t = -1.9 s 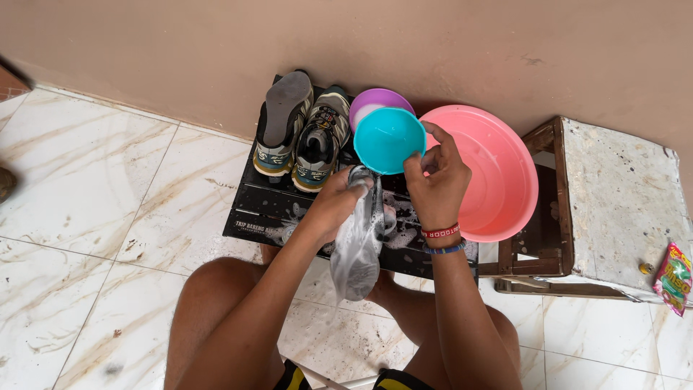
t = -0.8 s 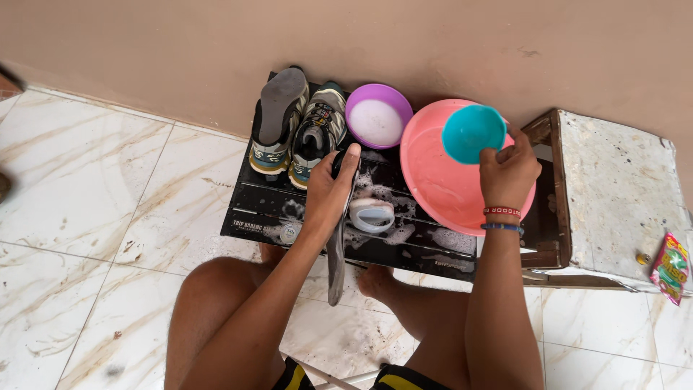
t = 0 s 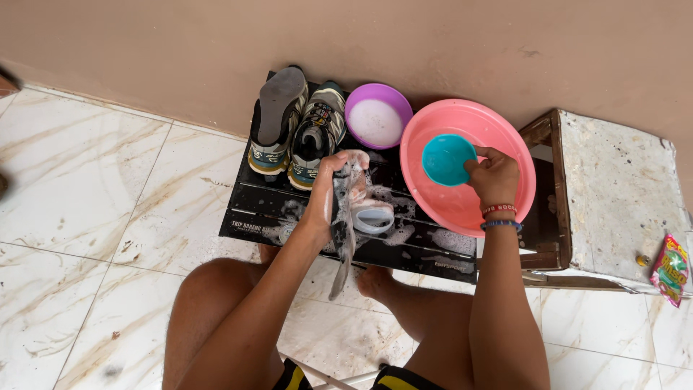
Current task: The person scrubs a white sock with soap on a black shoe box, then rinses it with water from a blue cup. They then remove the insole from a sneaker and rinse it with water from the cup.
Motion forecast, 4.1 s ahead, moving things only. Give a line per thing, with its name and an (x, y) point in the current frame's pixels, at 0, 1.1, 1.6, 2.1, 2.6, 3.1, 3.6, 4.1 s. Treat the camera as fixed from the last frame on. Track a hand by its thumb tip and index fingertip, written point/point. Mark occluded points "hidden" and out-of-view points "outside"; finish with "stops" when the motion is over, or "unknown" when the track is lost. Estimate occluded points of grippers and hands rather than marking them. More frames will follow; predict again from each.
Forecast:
blue plastic cup: (448, 159) (409, 143) (466, 165) (451, 144) stops
gray and black insole: (345, 225) (352, 213) (363, 205) (351, 184) (354, 199) (337, 187) (336, 175) (324, 166)
white scrub brush: (374, 218) (374, 218) (374, 218) (374, 218) (374, 218) (374, 218) (374, 218) (361, 228)
left hand: (345, 155)/(365, 162) (339, 159)/(351, 166) (393, 193)/(353, 155) (344, 141)/(321, 126) (340, 149)/(342, 143) (318, 140)/(307, 123) (312, 137)/(318, 127) (298, 131)/(307, 124)
right hand: (474, 169)/(471, 152) (447, 150)/(457, 139) (493, 174)/(491, 165) (454, 191)/(441, 196) (396, 167)/(380, 151) (443, 181)/(441, 182) (432, 184)/(435, 186) (355, 217)/(350, 200)

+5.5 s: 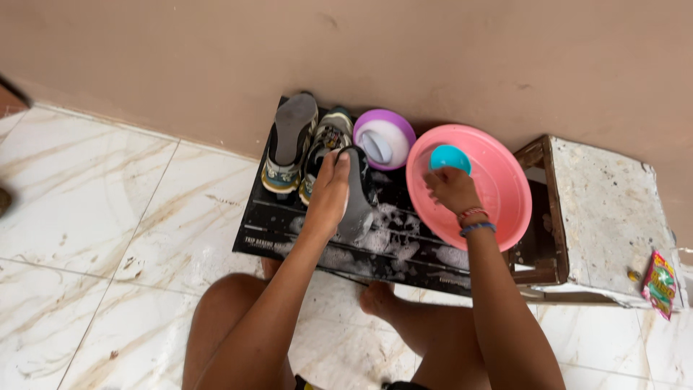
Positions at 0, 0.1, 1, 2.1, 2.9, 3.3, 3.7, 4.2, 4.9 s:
gray and black insole: (356, 195) (361, 201) (363, 189) (366, 194) (364, 200) (338, 183) (317, 180) (348, 186) (381, 211)
left hand: (345, 156)/(334, 153) (349, 160)/(338, 159) (359, 157)/(341, 153) (356, 162)/(339, 156) (348, 168)/(340, 163) (309, 167)/(333, 149) (331, 163)/(342, 171) (306, 167)/(359, 146) (363, 159)/(356, 176)
right hand: (423, 179)/(428, 183) (434, 201)/(434, 206) (442, 185)/(432, 182) (440, 207)/(437, 210) (407, 185)/(404, 167) (352, 214)/(353, 192) (357, 219)/(353, 190) (427, 195)/(422, 197) (420, 161)/(394, 151)

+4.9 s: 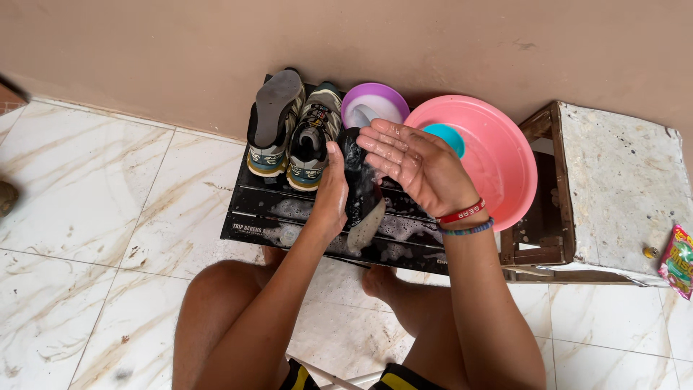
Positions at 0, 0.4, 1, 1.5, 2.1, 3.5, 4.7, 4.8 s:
gray and black insole: (363, 190) (365, 184) (314, 162) (339, 157) (330, 150) (336, 155) (328, 146) (331, 153)
left hand: (334, 133)/(340, 153) (366, 149)/(381, 150) (259, 137)/(315, 110) (302, 132)/(349, 122) (286, 132)/(341, 119) (298, 129)/(337, 110) (330, 132)/(338, 115) (332, 135)/(349, 128)
right hand: (401, 133)/(375, 123) (429, 145)/(415, 137) (338, 211)/(336, 189) (356, 198)/(343, 190) (376, 153)/(365, 190) (374, 190)/(377, 187) (376, 171)/(372, 175) (362, 193)/(359, 190)

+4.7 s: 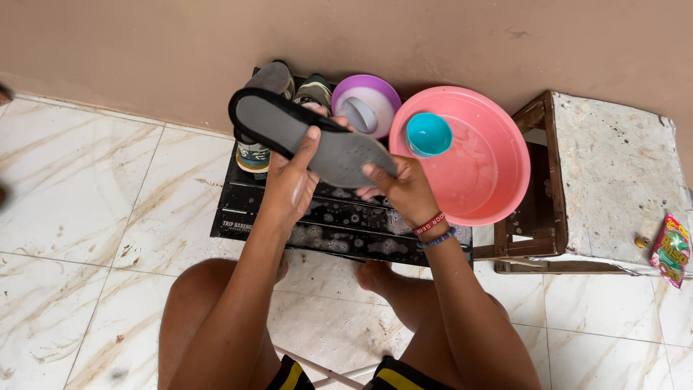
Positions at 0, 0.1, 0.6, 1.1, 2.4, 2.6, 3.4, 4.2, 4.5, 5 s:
blue plastic cup: (429, 134) (429, 134) (429, 134) (429, 134) (436, 127) (436, 132) (428, 151) (436, 137) (418, 114) (376, 111)
gray and black insole: (315, 141) (318, 148) (305, 159) (310, 159) (338, 163) (337, 167) (325, 164) (337, 169) (351, 190) (361, 207)
left hand: (315, 127)/(324, 109) (317, 130)/(336, 122) (307, 139)/(344, 165) (334, 149)/(307, 139) (327, 143)/(352, 137) (327, 144)/(349, 138) (289, 140)/(340, 133) (313, 137)/(350, 135) (333, 147)/(365, 155) (354, 155)/(356, 161)
right hand: (365, 165)/(362, 170) (351, 189)/(349, 186) (327, 208)/(340, 209) (318, 204)/(347, 220) (441, 136)/(462, 141) (445, 154)/(461, 144) (453, 157)/(456, 159) (464, 146)/(463, 150) (447, 129)/(456, 134) (416, 129)/(417, 150)

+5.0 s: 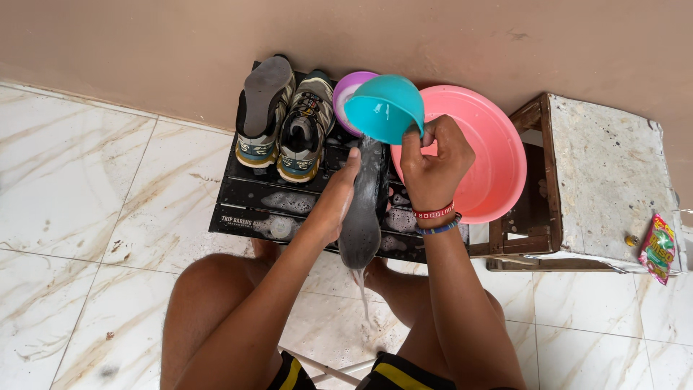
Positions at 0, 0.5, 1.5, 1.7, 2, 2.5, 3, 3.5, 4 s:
blue plastic cup: (384, 108) (395, 110) (429, 151) (440, 138) (405, 119) (410, 108) (443, 148) (431, 144) (412, 119)
gray and black insole: (365, 204) (360, 197) (334, 156) (334, 157) (357, 175) (360, 191) (348, 183) (347, 177) (351, 183)
left hand: (361, 152)/(359, 158) (355, 145)/(366, 155) (310, 128)/(333, 115) (299, 135)/(322, 123) (330, 141)/(330, 137) (331, 144)/(329, 143) (332, 136)/(349, 145) (327, 136)/(325, 139) (336, 142)/(352, 143)
right hand: (423, 127)/(424, 147) (433, 132)/(438, 155) (455, 161)/(462, 168) (459, 152)/(471, 162) (433, 140)/(443, 157) (434, 133)/(442, 152) (466, 161)/(468, 167) (451, 158)/(454, 166) (434, 139)/(446, 155)

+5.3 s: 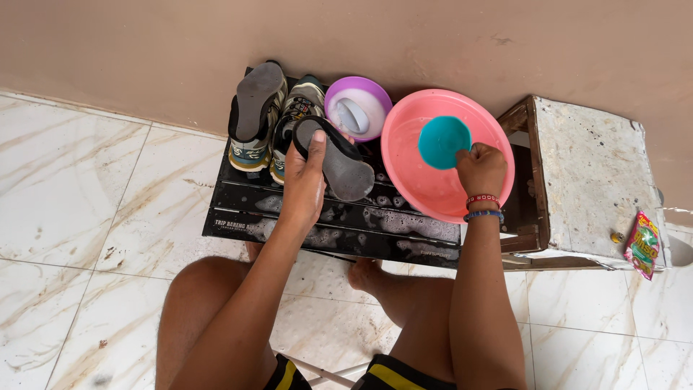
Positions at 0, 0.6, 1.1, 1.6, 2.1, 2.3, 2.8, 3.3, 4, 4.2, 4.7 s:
blue plastic cup: (444, 142) (419, 165) stops
gray and black insole: (337, 159) (315, 162) (306, 160) (335, 132) (299, 109) (259, 107) (240, 108) (133, 76) (309, 94) (325, 110) (281, 104)
gray and black insole: (254, 100) (254, 100) (254, 100) (254, 100) (254, 100) (254, 100) (254, 100) (238, 79) (307, 112) (331, 113) (319, 118)
left hand: (318, 131)/(332, 124) (293, 130)/(311, 130) (284, 133)/(308, 131) (331, 140)/(340, 129) (286, 120)/(294, 98) (257, 115)/(233, 114) (214, 123)/(270, 139) (171, 94)/(116, 83) (293, 121)/(294, 86) (339, 149)/(330, 110) (321, 130)/(312, 125)
right hand: (467, 158)/(471, 168) (334, 188)/(329, 187) (326, 172)/(325, 191) (337, 172)/(337, 185) (323, 192)/(339, 146) (342, 173)/(348, 154) (327, 170)/(329, 166) (262, 130)/(248, 109) (337, 75)/(357, 79) (342, 93)/(354, 104) (424, 152)/(452, 142)

